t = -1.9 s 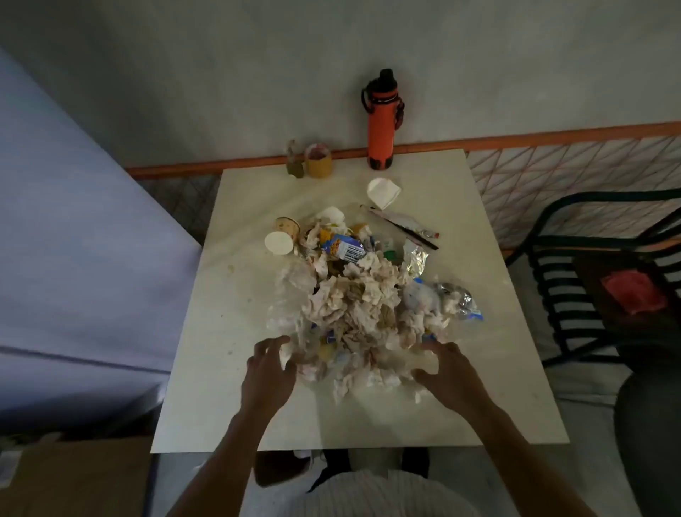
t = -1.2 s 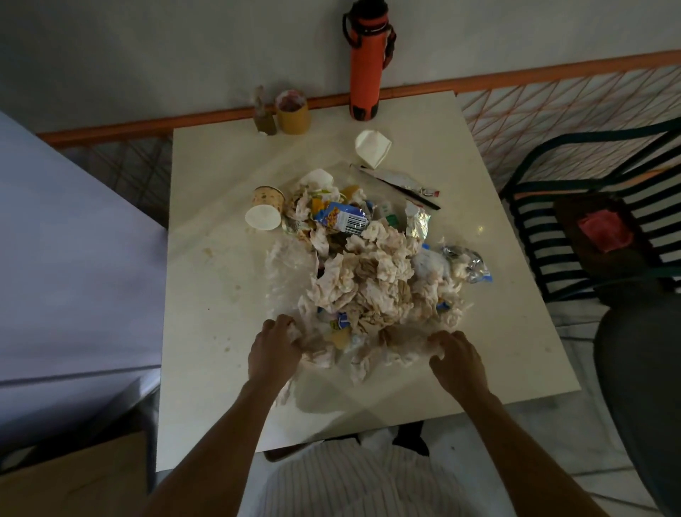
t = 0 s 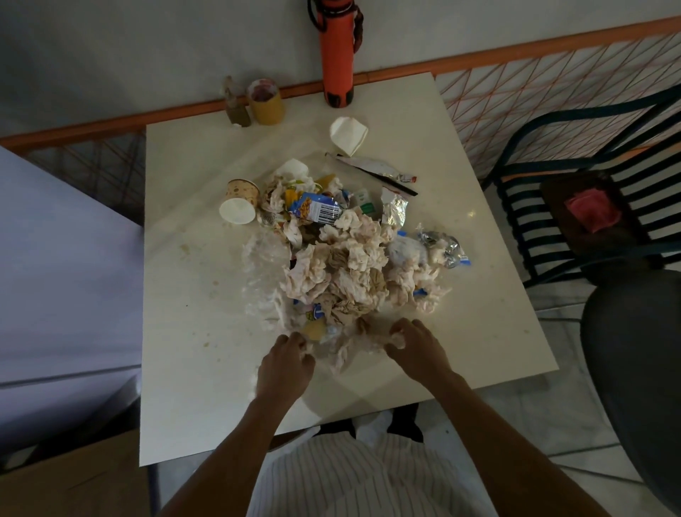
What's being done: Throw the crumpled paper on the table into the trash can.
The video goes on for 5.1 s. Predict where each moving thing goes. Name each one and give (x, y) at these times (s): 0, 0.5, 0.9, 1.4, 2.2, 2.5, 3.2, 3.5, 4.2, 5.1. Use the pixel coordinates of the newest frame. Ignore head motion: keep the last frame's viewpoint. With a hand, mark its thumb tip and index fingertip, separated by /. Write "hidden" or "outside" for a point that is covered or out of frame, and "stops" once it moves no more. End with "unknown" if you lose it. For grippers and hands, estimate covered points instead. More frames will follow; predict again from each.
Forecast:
small wad of white crumpled paper: (301, 349) (269, 352) (263, 373) (265, 365) (283, 310) (274, 322) (272, 334) (276, 330) (276, 346) (317, 386)
bunch of white crumpled paper: (395, 341) (393, 333) (378, 330) (380, 341) (348, 347) (346, 347) (373, 352) (365, 341) (362, 348) (349, 399)
left hand: (308, 354)/(305, 343) (262, 359)/(278, 348) (276, 379)/(258, 359) (266, 373)/(260, 365) (289, 313)/(281, 315) (276, 332)/(267, 334) (267, 334)/(270, 353) (277, 330)/(274, 348) (276, 354)/(283, 347) (327, 409)/(338, 389)
right hand: (386, 348)/(392, 334) (401, 336)/(385, 335) (364, 334)/(376, 324) (374, 344)/(373, 342) (326, 355)/(352, 343) (336, 355)/(346, 350) (351, 347)/(359, 356) (355, 351)/(360, 335) (352, 340)/(360, 344) (349, 393)/(358, 417)

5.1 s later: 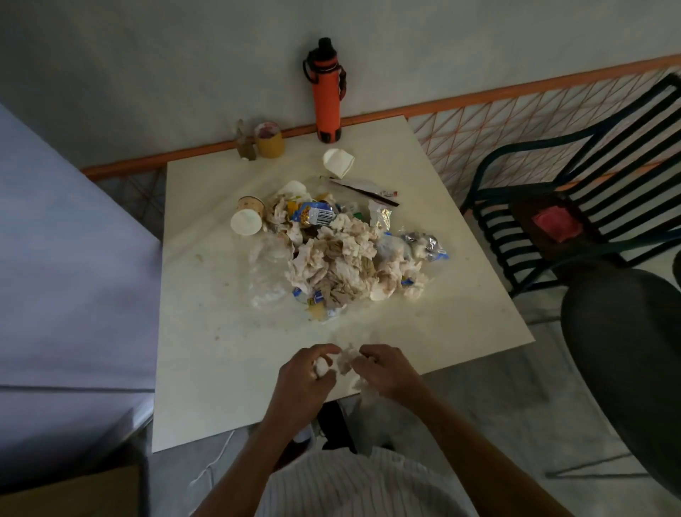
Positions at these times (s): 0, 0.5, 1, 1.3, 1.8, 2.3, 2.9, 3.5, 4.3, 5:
small wad of white crumpled paper: (321, 366) (358, 431) (319, 507) outside outside (267, 507) (284, 435) (286, 433) stops
bunch of white crumpled paper: (351, 362) (395, 452) (365, 516) outside outside outside (295, 445) (293, 445) (299, 440) (299, 440)
left hand: (332, 372)/(341, 351) (390, 460)/(395, 443) outside outside outside outside (283, 449)/(280, 439) (287, 441)/(284, 424) (282, 444)/(277, 420) (285, 447)/(276, 426)
right hand: (351, 356)/(360, 374) (381, 426)/(378, 435) (350, 493)/(353, 501) outside outside (286, 500)/outside (288, 442)/(292, 433) (289, 440)/(287, 428) (287, 429)/(283, 416) (295, 434)/(295, 413)

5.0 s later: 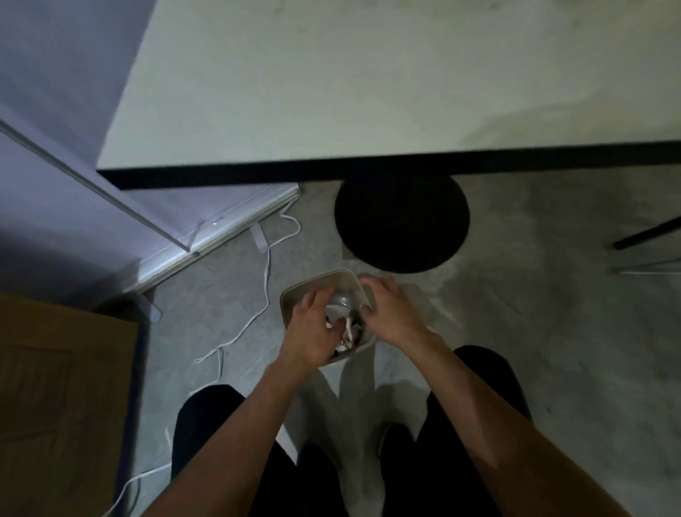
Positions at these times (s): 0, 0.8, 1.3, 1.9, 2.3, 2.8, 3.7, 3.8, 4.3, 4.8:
left hand: (342, 319)/(331, 288) (572, 216)/(488, 65) unknown

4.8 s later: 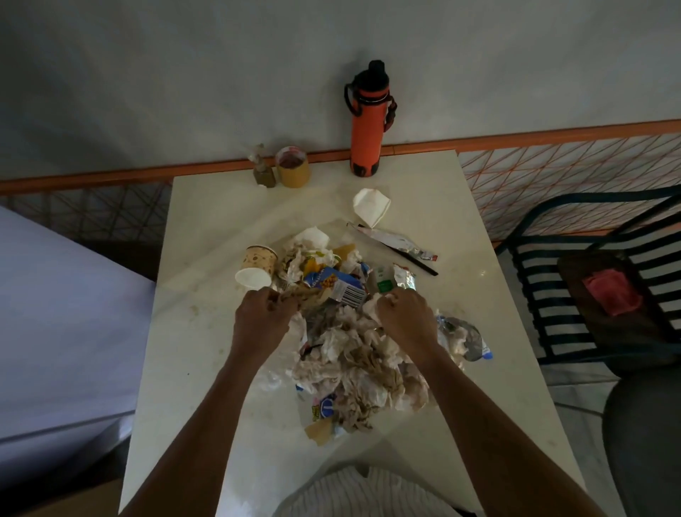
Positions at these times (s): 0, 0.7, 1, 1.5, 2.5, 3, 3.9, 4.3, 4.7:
wad of beige crumpled paper: (289, 302) (305, 316) (334, 299) (339, 308) (318, 321) (333, 335) (325, 345) (338, 358) (366, 361)
bunch of off-white crumpled tissue: (376, 306) (402, 291) (401, 307) (387, 312) (405, 315) (400, 339) (433, 323) (446, 327) (435, 340)
left hand: (297, 300)/(288, 308) (325, 316)/(316, 324) (351, 325)/(351, 299) (345, 320)/(346, 314) (331, 334)/(321, 326) (338, 349)/(336, 327) (334, 356)/(330, 346) (351, 370)/(353, 357) (376, 377)/(378, 338)
right hand: (387, 298)/(387, 305) (393, 298)/(392, 289) (396, 322)/(390, 296) (390, 321)/(390, 299) (395, 323)/(401, 325) (381, 354)/(400, 346) (415, 326)/(421, 338) (414, 333)/(431, 335) (415, 367)/(417, 352)

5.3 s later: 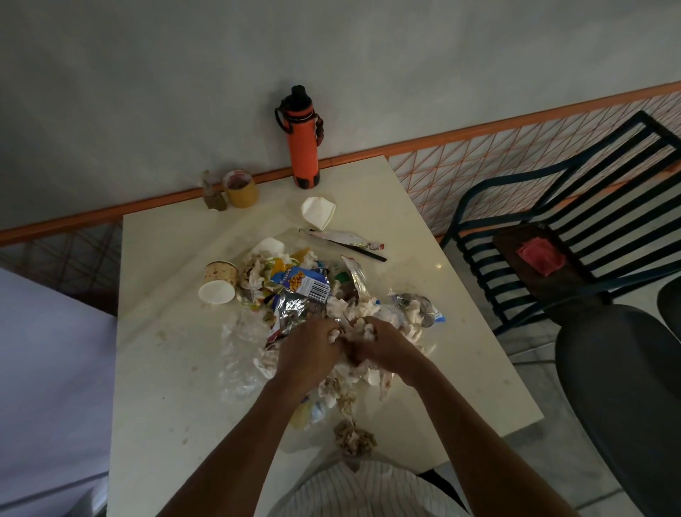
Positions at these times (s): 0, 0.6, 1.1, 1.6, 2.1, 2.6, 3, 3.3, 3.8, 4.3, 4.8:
wad of beige crumpled paper: (335, 335) (325, 364) (355, 386) (373, 392) (391, 398) (394, 398) (364, 450) (328, 516) outside outside outside
bunch of off-white crumpled tissue: (363, 332) (380, 324) (419, 384) (453, 420) (472, 409) (473, 378) (478, 447) outside outside outside outside
left hand: (344, 336)/(344, 326) (337, 370)/(326, 346) (366, 394)/(358, 360) (380, 424)/(373, 396) (407, 405)/(397, 372) (404, 402)/(401, 390) (380, 447)/(373, 445) (342, 509)/(337, 515) outside outside outside
right hand: (348, 354)/(348, 335) (367, 334)/(365, 333) (405, 374)/(403, 372) (431, 410)/(438, 405) (442, 375)/(447, 384) (435, 364)/(433, 360) (407, 397)/(438, 416) (405, 445)/(413, 477) outside outside outside

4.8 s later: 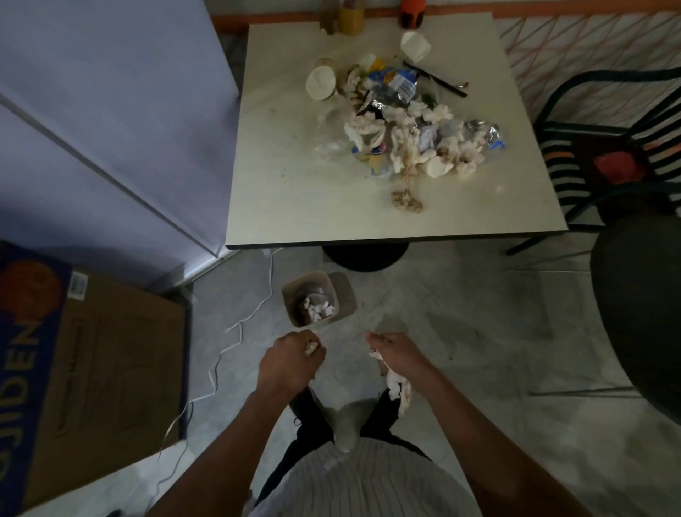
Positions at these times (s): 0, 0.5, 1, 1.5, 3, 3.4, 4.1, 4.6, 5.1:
wad of beige crumpled paper: (312, 346) (271, 335) (294, 323) (311, 315) hidden hidden hidden hidden hidden
bunch of off-white crumpled tissue: (396, 383) (332, 363) (326, 335) (319, 307) stops
left hand: (323, 348)/(318, 352) (282, 336)/(277, 338) (300, 323)/(297, 326) (310, 300)/(308, 300) (300, 311)/(299, 288) (284, 282)/(281, 250) (354, 225)/(356, 197) (419, 172)/(414, 148) (392, 134)/(380, 121)
right hand: (364, 332)/(372, 356) (310, 324)/(317, 340) (318, 311)/(318, 315) (312, 293)/(309, 298) (315, 297)/(314, 291) (318, 260)/(321, 244) (418, 215)/(425, 195) (479, 175)/(483, 159) (457, 128)/(457, 114)

